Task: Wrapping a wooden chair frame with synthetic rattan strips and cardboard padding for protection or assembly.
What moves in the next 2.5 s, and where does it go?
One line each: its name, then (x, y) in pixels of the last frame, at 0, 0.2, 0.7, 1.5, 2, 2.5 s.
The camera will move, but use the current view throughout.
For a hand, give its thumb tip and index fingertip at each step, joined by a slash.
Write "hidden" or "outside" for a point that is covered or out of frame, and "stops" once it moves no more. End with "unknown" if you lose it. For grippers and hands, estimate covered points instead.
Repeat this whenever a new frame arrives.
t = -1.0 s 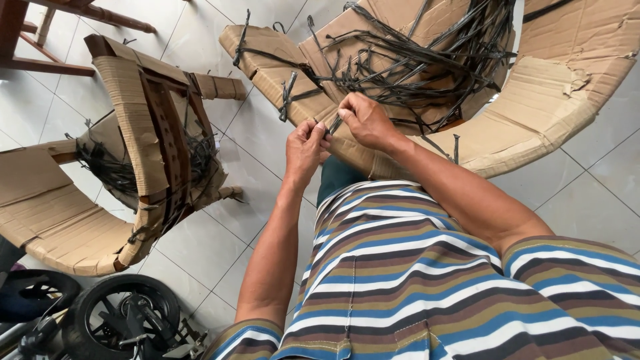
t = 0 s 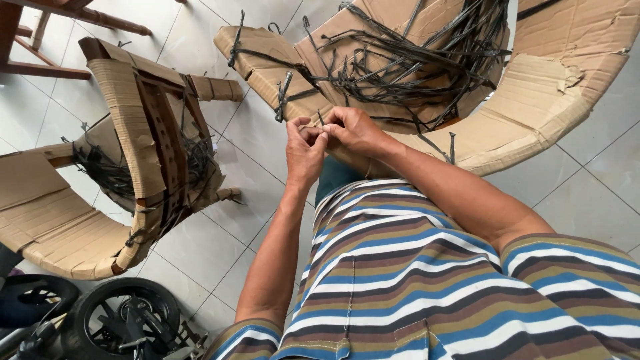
left hand: (325, 135)/(309, 119) (324, 138)/(310, 119) (322, 140)/(309, 118) (317, 137)/(318, 136) (326, 137)/(320, 132) (316, 136)/(318, 137)

